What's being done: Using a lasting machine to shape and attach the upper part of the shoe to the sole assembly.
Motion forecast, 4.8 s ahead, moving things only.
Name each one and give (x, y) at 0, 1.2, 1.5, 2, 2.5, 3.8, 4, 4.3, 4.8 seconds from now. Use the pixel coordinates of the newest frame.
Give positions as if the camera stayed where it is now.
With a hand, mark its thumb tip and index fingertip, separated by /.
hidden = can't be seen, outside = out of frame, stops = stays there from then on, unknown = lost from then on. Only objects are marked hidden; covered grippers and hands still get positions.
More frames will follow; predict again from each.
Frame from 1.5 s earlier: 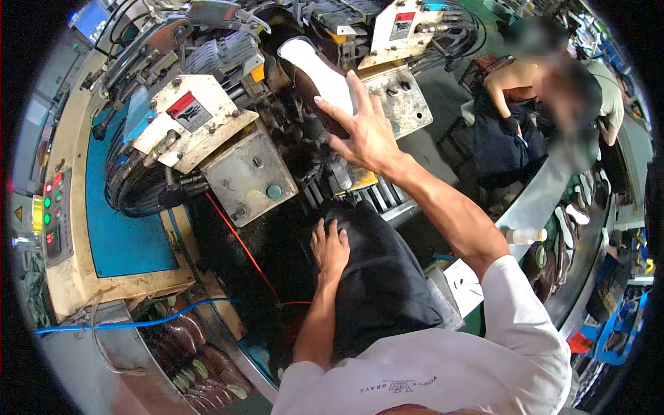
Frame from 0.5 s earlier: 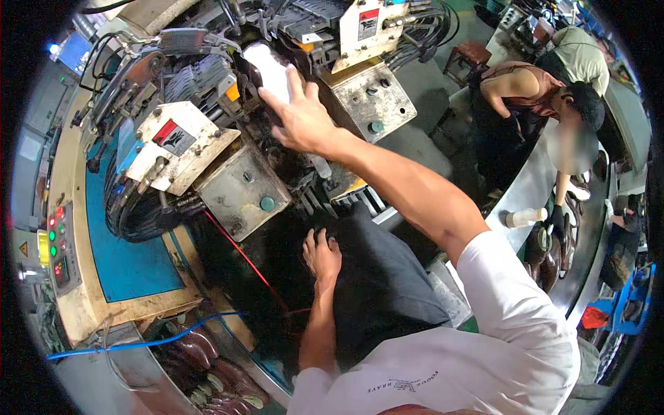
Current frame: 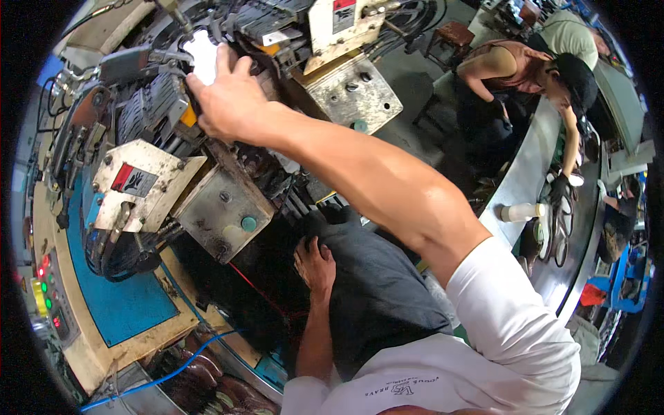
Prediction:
brown leather shoe with white insole: (207, 64) (232, 82) stops
brown leather shoe with white insole: hidden (492, 308) (489, 308) (415, 294) (387, 321) (335, 300) (340, 301) (344, 300) (348, 295)
left hand: (323, 248)/(315, 239) (311, 236)/(304, 225) (374, 244)/(373, 229) (396, 257)/(394, 243) (351, 285)/(350, 277) (296, 279)/(298, 280) (301, 280)/(300, 276) (303, 279)/(301, 271) (307, 271)/(307, 266)
right hand: (209, 114)/(198, 81) (485, 325)/(505, 306) (487, 317)/(499, 304) (415, 313)/(419, 273) (366, 293)/(366, 284) (375, 326)/(346, 324) (378, 330)/(348, 325) (386, 328)/(352, 326) (385, 331)/(360, 321)

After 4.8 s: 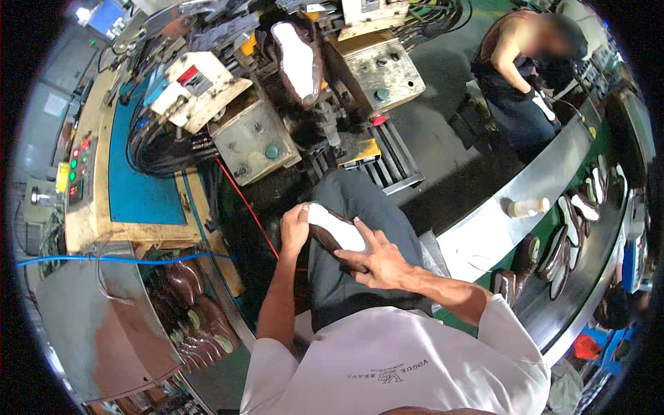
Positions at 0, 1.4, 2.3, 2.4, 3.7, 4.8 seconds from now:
brown leather shoe with white insole: (297, 62) (285, 249) (296, 187) (293, 189) (245, 387) (226, 379)
brown leather shoe with white insole: (336, 233) (283, 58) hidden hidden hidden hidden
left hand: (306, 205)/(307, 204) (275, 259)/(282, 242) (297, 220)/(285, 186) (295, 222)/(284, 187) (262, 388)/(239, 394) (246, 391)/(229, 380)
right hand: (361, 276)/(339, 256) (298, 108)/(286, 77) (257, 47)/(255, 27) (258, 48)/(255, 28) (308, 311)/(296, 305) (315, 305)/(305, 299)

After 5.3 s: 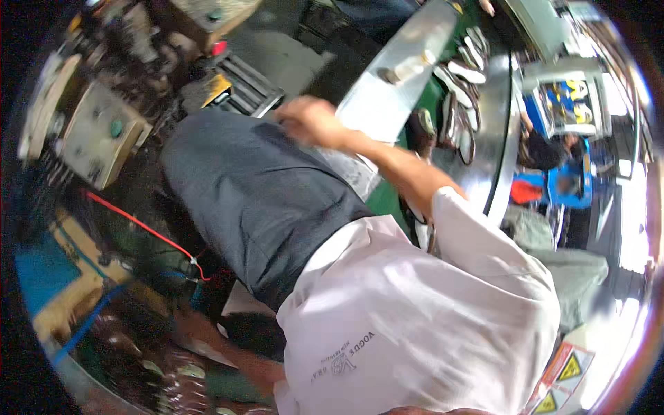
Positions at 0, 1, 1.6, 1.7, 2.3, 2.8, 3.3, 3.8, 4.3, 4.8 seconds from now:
brown leather shoe with white insole: hidden hidden (132, 25) (132, 25) (132, 25) (132, 25) (132, 25) (132, 25) (124, 7) (96, 139)
brown leather shoe with white insole: hidden (405, 174) (253, 174) (236, 196) (227, 188) (248, 159) (207, 148) (206, 168) (223, 15) (124, 12)
left hand: (188, 299)/(184, 296) (339, 120)/(342, 103) (200, 158)/(193, 148) (179, 189)/(175, 183) (188, 212)/(173, 184) (261, 166)/(229, 128) (203, 160)/(167, 130) (163, 171)/(162, 164) (119, 19)/(113, 29) (96, 190)/(127, 154)
right hand: (293, 133)/(282, 121) (403, 186)/(413, 181) (274, 180)/(267, 153) (256, 200)/(249, 173) (264, 193)/(238, 148) (263, 167)/(250, 116) (249, 165)/(224, 115) (253, 181)/(218, 189) (253, 58)/(221, 26) (135, 44)/(113, 32)

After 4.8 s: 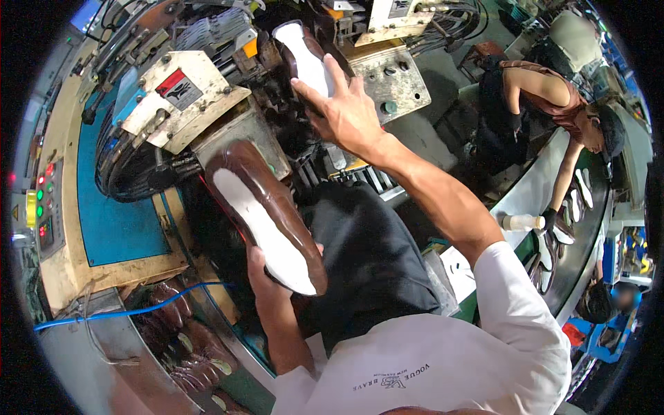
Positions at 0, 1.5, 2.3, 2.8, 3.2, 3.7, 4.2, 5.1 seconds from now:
brown leather shoe with white insole: (266, 220) (267, 295) (234, 399) (220, 406) hidden hidden hidden hidden
brown leather shoe with white insole: (309, 67) (271, 29) hidden hidden hidden hidden hidden (318, 78)
brown leather shoe with white insole: (487, 343) (487, 343) (487, 343) (487, 343) (487, 343) (487, 343) (457, 354) (424, 270)
left hand: (242, 247)/(276, 220) (298, 312)/(253, 302) (254, 406)/(235, 397) (239, 413)/(221, 404) (226, 348)/(218, 337) (214, 335)/(211, 320) (309, 258)/(312, 250) (403, 277)/(390, 237)
right hand: (314, 115)/(294, 86) (296, 49)/(275, 32) (368, 174)/(362, 168) (362, 180)/(356, 175) (428, 226)/(426, 216) (485, 372)/(482, 369) (431, 367)/(456, 360) (439, 273)/(431, 261)

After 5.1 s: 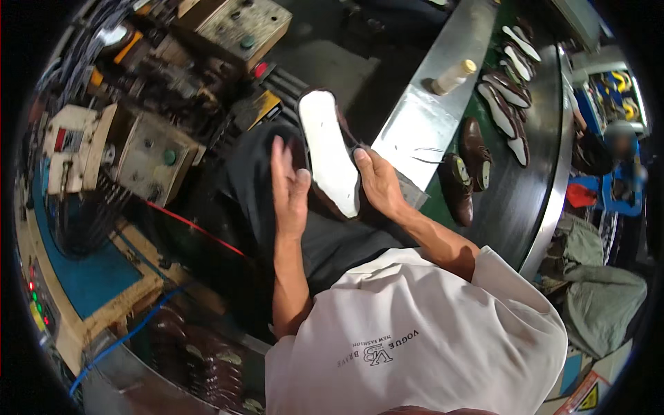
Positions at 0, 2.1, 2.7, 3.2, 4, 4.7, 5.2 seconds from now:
brown leather shoe with white insole: (112, 35) (112, 35) (112, 35) (112, 35) (112, 35) (112, 35) (124, 57)
brown leather shoe with white insole: (330, 154) (305, 176) (314, 175) (308, 180) (312, 169) (310, 154) (191, 33)
left hand: (306, 171)/(279, 140) (310, 205)/(308, 185) (268, 148)/(269, 136) (265, 151)/(268, 144) (266, 144)/(268, 140) (258, 131)/(265, 131) (139, 75)/(152, 70)
right hand: (359, 153)/(352, 147) (342, 222)/(317, 190) (353, 213)/(327, 205) (357, 214)/(328, 212) (361, 204)/(332, 198) (358, 193)/(327, 177) (238, 76)/(194, 56)

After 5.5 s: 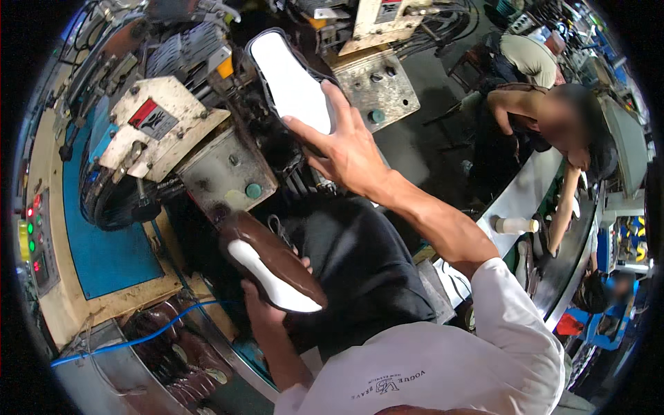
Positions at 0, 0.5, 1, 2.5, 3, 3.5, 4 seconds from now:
brown leather shoe with white insole: (272, 265) (312, 278) (317, 277) (334, 269) (352, 245) (310, 241) (318, 271)
brown leather shoe with white insole: (293, 88) (293, 86) (298, 102) (281, 65) (257, 27) hidden hidden
left hand: (234, 279)/(277, 245) (294, 274)/(306, 263) (303, 275)/(304, 263) (317, 267)/(320, 254) (336, 242)/(337, 234) (293, 236)/(310, 226) (311, 288)/(300, 261)
right hand: (319, 156)/(289, 122) (310, 148)/(288, 112) (311, 166)/(315, 142) (297, 125)/(272, 90) (262, 70)/(244, 38) (287, 102)/(281, 63) (335, 273)/(332, 250)

